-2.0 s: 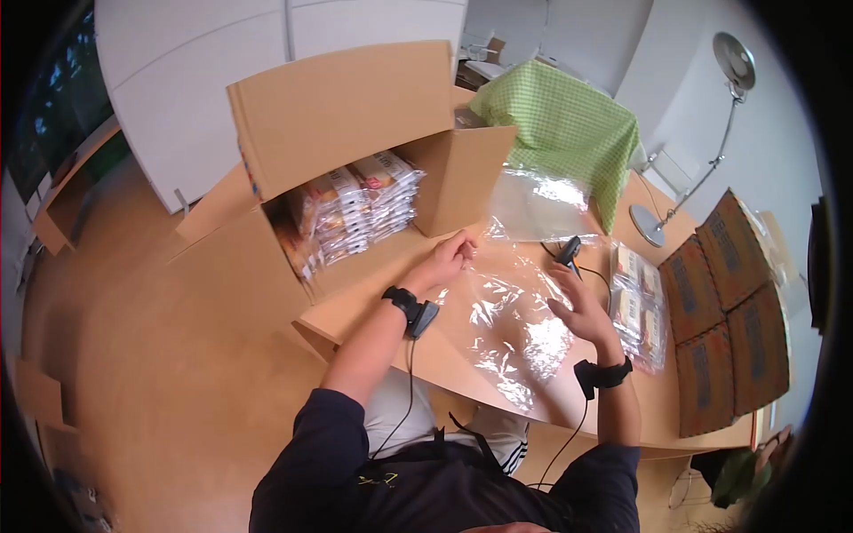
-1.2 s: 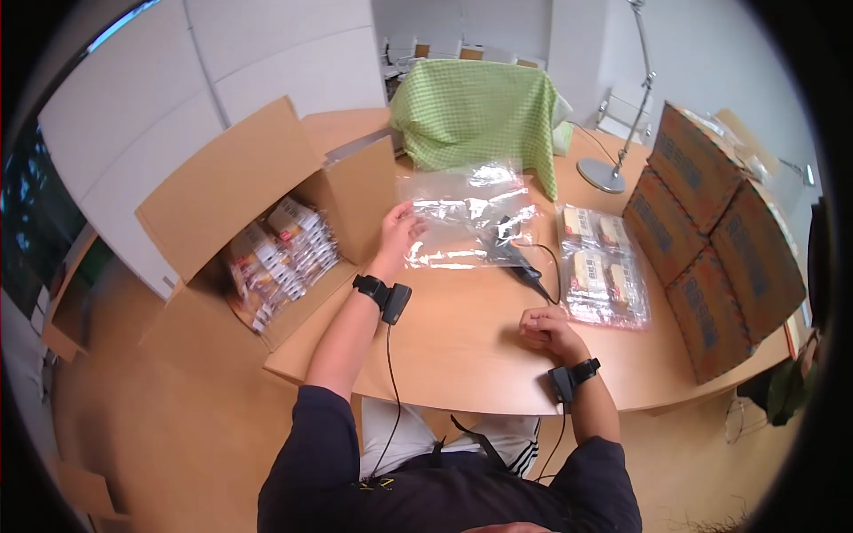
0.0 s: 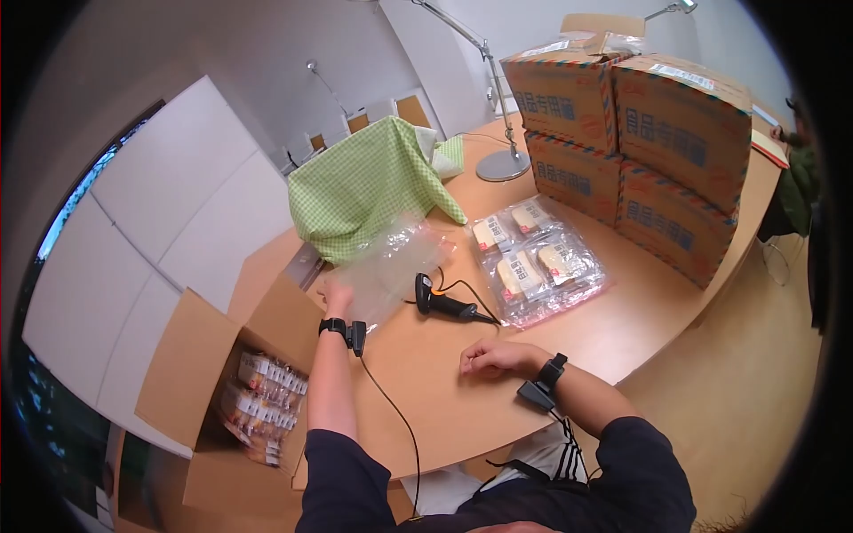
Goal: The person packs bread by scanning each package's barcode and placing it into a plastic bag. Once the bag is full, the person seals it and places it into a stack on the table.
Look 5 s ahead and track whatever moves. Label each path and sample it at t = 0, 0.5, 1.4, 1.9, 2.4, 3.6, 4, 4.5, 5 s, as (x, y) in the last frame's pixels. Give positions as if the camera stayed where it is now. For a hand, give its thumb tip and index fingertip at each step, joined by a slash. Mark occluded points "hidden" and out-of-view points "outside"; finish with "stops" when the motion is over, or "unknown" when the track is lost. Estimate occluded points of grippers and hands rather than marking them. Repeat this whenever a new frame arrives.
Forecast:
clear plastic bag: (536, 263) (536, 263) (536, 263) (536, 263) (536, 263) (536, 289) (542, 314) (545, 317) (566, 313)
wrapped bread slice: (561, 263) (561, 263) (561, 263) (561, 263) (561, 263) (570, 295) (577, 324) (579, 327) (608, 330)
wrapped bread slice: (520, 274) (520, 274) (520, 274) (520, 274) (520, 274) (522, 315) (533, 348) (538, 356) (563, 359)
wrapped bread slice: (530, 217) (530, 217) (530, 217) (530, 217) (530, 217) (531, 244) (538, 265) (543, 271) (559, 272)
wrapped bread slice: (492, 233) (492, 233) (492, 233) (492, 233) (492, 233) (489, 267) (495, 296) (499, 300) (518, 296)
left hand: (344, 287)/(331, 278) (413, 319)/(407, 303) (400, 346)/(404, 345) (401, 347)/(405, 347) (404, 348)/(408, 347) (494, 354)/(505, 358) (523, 348)/(535, 352) (514, 338)/(512, 335) (530, 344)/(509, 324)
right hand: (469, 370)/(467, 375) (466, 375)/(466, 379) (554, 301)/(541, 274) (547, 316)/(534, 280) (515, 325)/(500, 301) (534, 327)/(530, 321) (541, 373)/(534, 365) (565, 369)/(563, 349) (596, 322)/(589, 305)

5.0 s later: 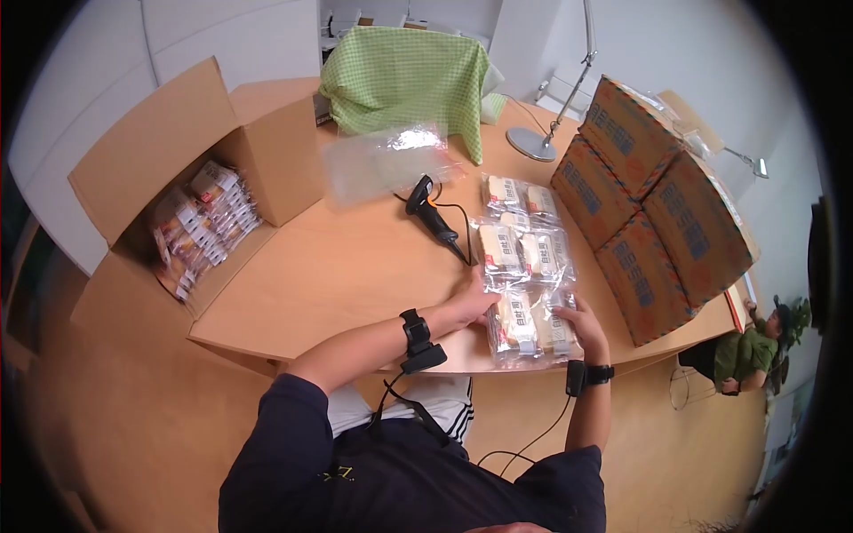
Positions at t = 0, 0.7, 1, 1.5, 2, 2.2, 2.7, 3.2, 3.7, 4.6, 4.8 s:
clear plastic bag: (529, 289) (434, 282) (352, 273) (347, 272) (345, 272) (345, 274) (340, 274) (341, 273) (342, 277) (347, 299) (351, 307)
wrapped bread slice: (557, 324) (485, 324) (389, 289) (394, 287) (387, 281) (378, 279) (379, 276) (396, 275) (405, 287) (145, 256) (143, 257)
wrapped bread slice: (513, 324) (411, 327) (334, 309) (344, 312) (342, 313) (333, 320) stops
wrapped bread slice: (540, 253) (461, 222) (358, 230) (343, 233) stops
wrapped bread slice: (500, 249) (399, 223) (312, 240) (305, 254) stops
left hand: (499, 293)/(485, 266) (388, 293)/(380, 237) (311, 287)/(303, 255) (289, 248)/(290, 256) (299, 214)/(307, 215) (296, 215)/(303, 215) (291, 213)/(298, 215) (295, 214)/(301, 215) (295, 213)/(300, 214) (303, 214)/(310, 213) (305, 214)/(311, 213)
right hand: (558, 309)/(557, 293) (506, 303)/(504, 249) (408, 268)/(391, 237) (426, 343)/(410, 327) (410, 348)/(392, 320) (387, 338)/(379, 318) (384, 324)/(374, 294) (396, 308)/(388, 273) (397, 284)/(388, 258) (150, 240)/(158, 229) (141, 234)/(141, 222)

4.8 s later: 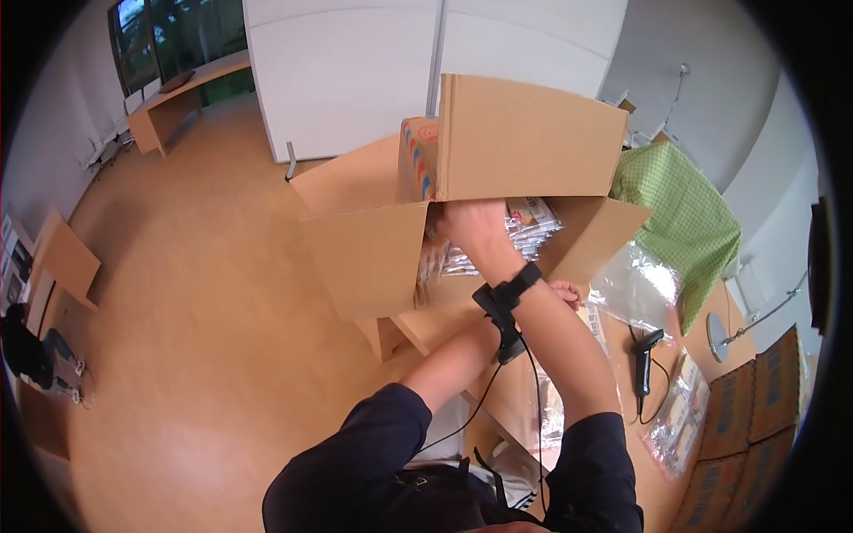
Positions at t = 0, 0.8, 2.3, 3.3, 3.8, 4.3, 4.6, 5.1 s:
clear plastic bag: (552, 397) (578, 369) (571, 376) (560, 378) (561, 385) (562, 397) (576, 379) (584, 379)
wrapped bread slice: (550, 417) (550, 417) (568, 421) (569, 322) (539, 293) (442, 233) (435, 234) hidden
left hand: (576, 298)/(579, 300) (573, 296)/(578, 298) (567, 284)/(572, 288) (575, 290)/(581, 290) (565, 277)/(575, 290) (569, 283)/(577, 292) stops
right hand: (444, 201)/(450, 189) (504, 310)/(514, 278) (573, 440)/(583, 430) (583, 337)/(594, 302) (566, 320)/(565, 305) (442, 213)/(446, 218) (436, 219)/(438, 208) (517, 375)/(512, 357)

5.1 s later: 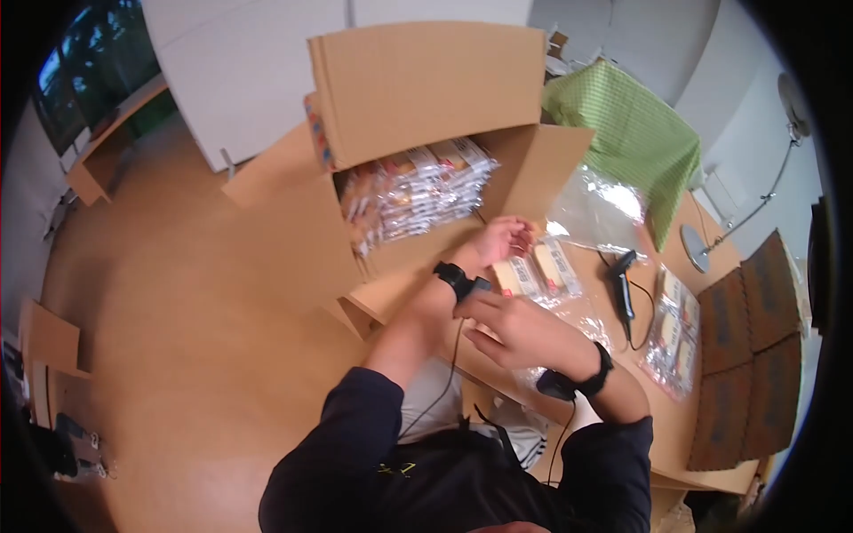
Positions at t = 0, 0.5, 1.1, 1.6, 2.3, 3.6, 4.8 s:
clear plastic bag: (560, 317) (554, 326) (551, 308) (549, 307) (539, 323) stops
wrapped bread slice: (556, 268) (556, 268) (556, 268) (557, 265) (487, 212) hidden hidden
wrapped bread slice: (517, 277) (517, 277) (517, 277) (517, 277) (517, 277) (517, 277) (582, 400)
left hand: (518, 224)/(531, 229) (519, 225)/(524, 230) (518, 227)/(522, 230) (519, 228)/(524, 231) (522, 234)/(526, 238) (524, 234)/(529, 236) (524, 248)/(528, 249)
right hand: (477, 332)/(467, 314) (576, 386)/(571, 376) (547, 320)/(543, 287) (567, 299)/(565, 290) (518, 241)/(502, 210) (557, 420)/(545, 404) (582, 408)/(571, 396)

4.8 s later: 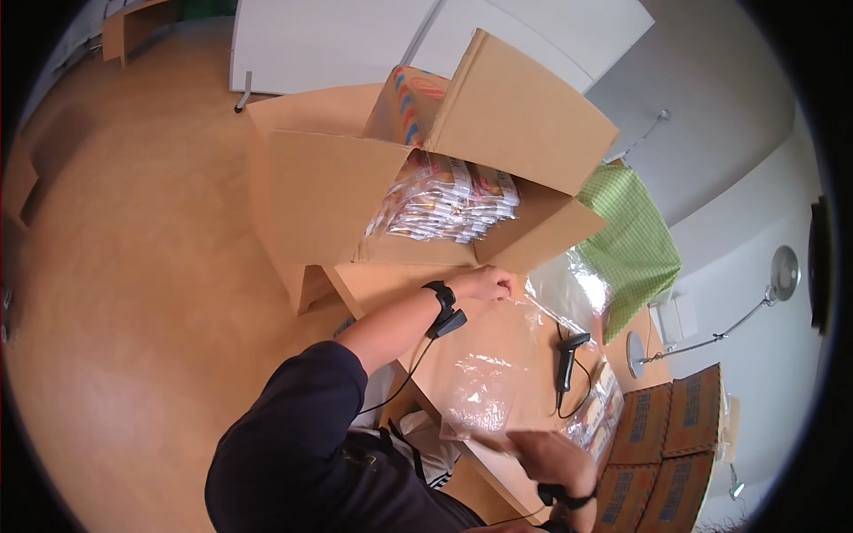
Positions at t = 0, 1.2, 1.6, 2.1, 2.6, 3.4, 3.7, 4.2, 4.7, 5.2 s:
clear plastic bag: (490, 362) (490, 360) (485, 370) (485, 358) (489, 362) (492, 370) (490, 367) (522, 334) (573, 310) (570, 294)
wrapped bread slice: (513, 444) (456, 175) hidden hidden hidden hidden hidden hidden hidden hidden
left hand: (505, 294)/(507, 296) (507, 293)/(504, 295) (510, 281)/(510, 284) (508, 286)/(508, 287) (502, 283)/(503, 286) (514, 301)/(515, 303) (512, 290)/(510, 295) (530, 266)/(531, 271) (579, 265)/(580, 260) (579, 262)/(588, 242)
right hand: (522, 449)/(514, 436) (444, 196)/(450, 170) (491, 275)/(500, 240) (532, 389)/(533, 388) (537, 391)/(530, 399) (544, 396)/(537, 404) (552, 392)/(544, 398) (577, 380)/(555, 376) (555, 387)/(550, 380) (553, 385)/(548, 379)

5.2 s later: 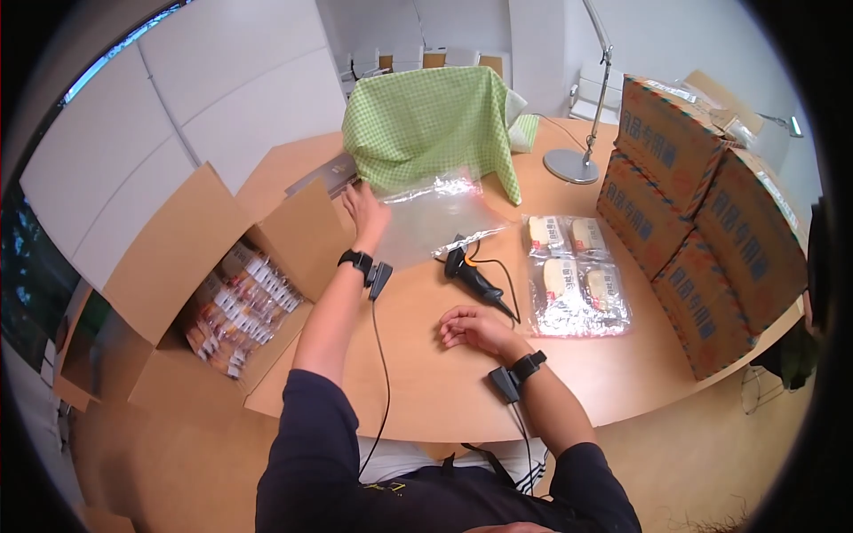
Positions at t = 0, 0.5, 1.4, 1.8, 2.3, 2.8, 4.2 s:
plastic bag of four bread packs: (574, 273) (574, 273) (574, 273) (574, 273) (574, 273) (571, 278) (553, 399)
left hand: (380, 204)/(368, 184) (416, 263)/(424, 233) (417, 303)/(422, 298) (405, 296)/(410, 303) (409, 299)/(412, 307) stops
right hand: (453, 322)/(444, 322) (453, 323)/(444, 323) (454, 325)/(445, 324) (460, 342)/(453, 335) (574, 322)/(575, 284) (571, 323)/(575, 293) (615, 390)/(610, 375)

